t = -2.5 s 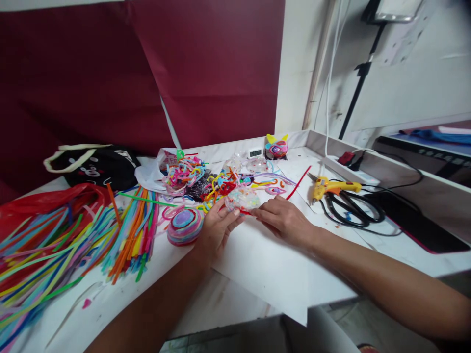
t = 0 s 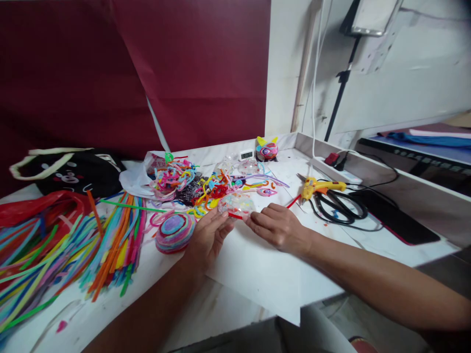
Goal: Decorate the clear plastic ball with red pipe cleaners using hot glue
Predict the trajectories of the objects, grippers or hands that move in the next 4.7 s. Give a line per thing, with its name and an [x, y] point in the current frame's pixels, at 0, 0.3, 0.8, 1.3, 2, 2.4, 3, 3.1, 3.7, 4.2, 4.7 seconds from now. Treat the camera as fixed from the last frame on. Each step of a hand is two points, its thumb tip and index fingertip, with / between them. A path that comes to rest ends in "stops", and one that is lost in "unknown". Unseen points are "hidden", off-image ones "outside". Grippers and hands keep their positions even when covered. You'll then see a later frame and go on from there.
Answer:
red pipe cleaner: [244, 218] [245, 217] [247, 216] [251, 215] [255, 214] [255, 215] [259, 213] [259, 213] [261, 214] stops
right hand: [254, 228]/[245, 223] [255, 226]/[246, 221] [260, 221]/[248, 218] [259, 216]/[252, 218] [258, 214]/[255, 214] [257, 214]/[259, 214] [259, 217]/[262, 210] [258, 217]/[263, 210] [260, 219]/[265, 207] [262, 220]/[266, 210] [263, 222]/[268, 204]

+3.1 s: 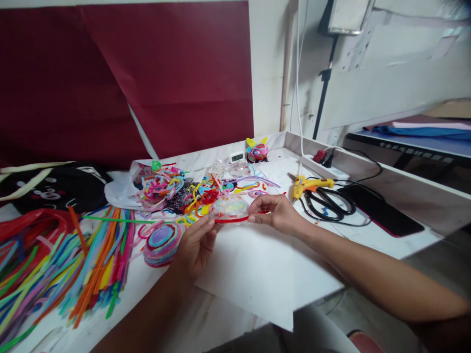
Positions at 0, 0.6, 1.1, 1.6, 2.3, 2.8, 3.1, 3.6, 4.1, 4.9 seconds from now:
clear plastic ball with colorful filling: [231, 208] [233, 210] [233, 210] [234, 210] [235, 212] [233, 211] [230, 213] [224, 217] stops
red pipe cleaner: [248, 218] [250, 218] [252, 222] [252, 221] [253, 224] [252, 224] [250, 226] [246, 232] [244, 235] [243, 231]
left hand: [213, 223]/[212, 212] [215, 222]/[215, 210] [219, 224]/[221, 210] [219, 224]/[218, 212] [223, 226]/[218, 202] [216, 222]/[211, 203] [214, 218]/[213, 202] [206, 218]/[221, 202] [206, 221]/[223, 203] [198, 217]/[218, 201]
right hand: [247, 223]/[252, 214] [249, 225]/[254, 211] [250, 226]/[256, 214] [252, 227]/[257, 207] [254, 230]/[248, 201] [252, 230]/[247, 201] [248, 233]/[244, 202] [245, 240]/[241, 205] [243, 243]/[240, 207] [243, 235]/[241, 208]

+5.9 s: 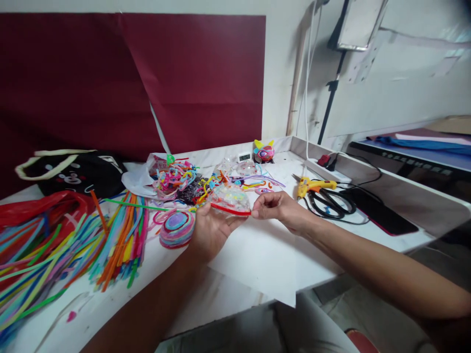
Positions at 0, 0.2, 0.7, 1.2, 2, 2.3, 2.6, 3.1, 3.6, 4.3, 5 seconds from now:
left hand: [212, 201]/[226, 190] [212, 201]/[226, 191] [215, 203]/[228, 192] [217, 202]/[228, 194] [217, 202]/[228, 193] [219, 202]/[228, 193] [220, 202]/[229, 195] [220, 203]/[228, 194] [221, 202]/[229, 195] [223, 202]/[233, 195] [222, 204]/[232, 197]
right hand: [252, 220]/[255, 213] [251, 222]/[254, 215] [252, 220]/[253, 216] [253, 219]/[253, 216] [256, 216]/[253, 216] [258, 216]/[254, 217] [258, 215]/[255, 218] [257, 214]/[254, 217] [256, 212]/[256, 215] [251, 211]/[257, 212] [251, 211]/[256, 212]

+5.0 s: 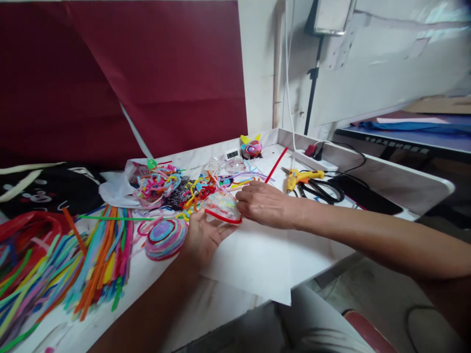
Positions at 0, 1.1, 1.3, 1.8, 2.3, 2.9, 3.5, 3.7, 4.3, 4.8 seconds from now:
red pipe cleaner: [241, 220] [242, 220] [242, 220] [240, 217] [239, 212] [242, 213] [243, 214] [244, 214] [244, 212] [243, 210]
right hand: [239, 212]/[245, 212] [238, 210]/[246, 211] [237, 210]/[246, 211] [237, 203]/[238, 206] [240, 207]/[247, 207] [245, 214]/[247, 213] [250, 215]/[249, 217] [250, 216]/[248, 218] [251, 215]/[248, 216] [247, 213]/[245, 217]

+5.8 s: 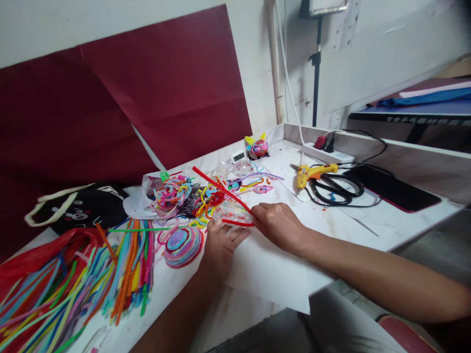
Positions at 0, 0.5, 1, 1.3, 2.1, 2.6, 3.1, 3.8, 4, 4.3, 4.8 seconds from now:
clear plastic ball with colorful filling: [235, 213] [235, 213] [236, 214] [238, 214] [240, 216] [242, 219] [243, 221] [245, 222] stops
left hand: [223, 217]/[230, 210] [226, 218]/[230, 209] [226, 218]/[229, 210] [226, 218]/[228, 210] [227, 218]/[234, 211] [228, 218]/[236, 215] [229, 218]/[238, 216] [230, 219]/[241, 214] stops
right hand: [257, 217]/[256, 219] [260, 218]/[257, 219] [260, 217]/[257, 218] [260, 217]/[258, 219] [260, 219]/[259, 221] [264, 219]/[268, 226] [265, 218]/[272, 225] [262, 221]/[261, 220] [263, 220]/[259, 220] stops

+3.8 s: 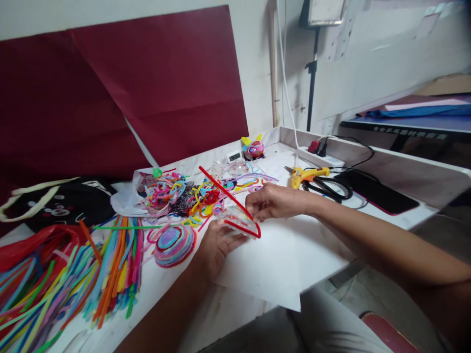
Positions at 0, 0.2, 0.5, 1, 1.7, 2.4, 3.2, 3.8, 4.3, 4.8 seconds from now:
clear plastic ball with colorful filling: [239, 222] [239, 222] [239, 222] [239, 224] [242, 230] [242, 232] [243, 232] [243, 231] stops
right hand: [257, 220]/[256, 219] [258, 219]/[254, 220] [257, 220]/[253, 220] [256, 217]/[255, 223] [257, 222]/[256, 227] [257, 222]/[258, 229] [257, 226]/[256, 234] [251, 227]/[243, 227] [247, 227]/[243, 227] [246, 223]/[244, 225]

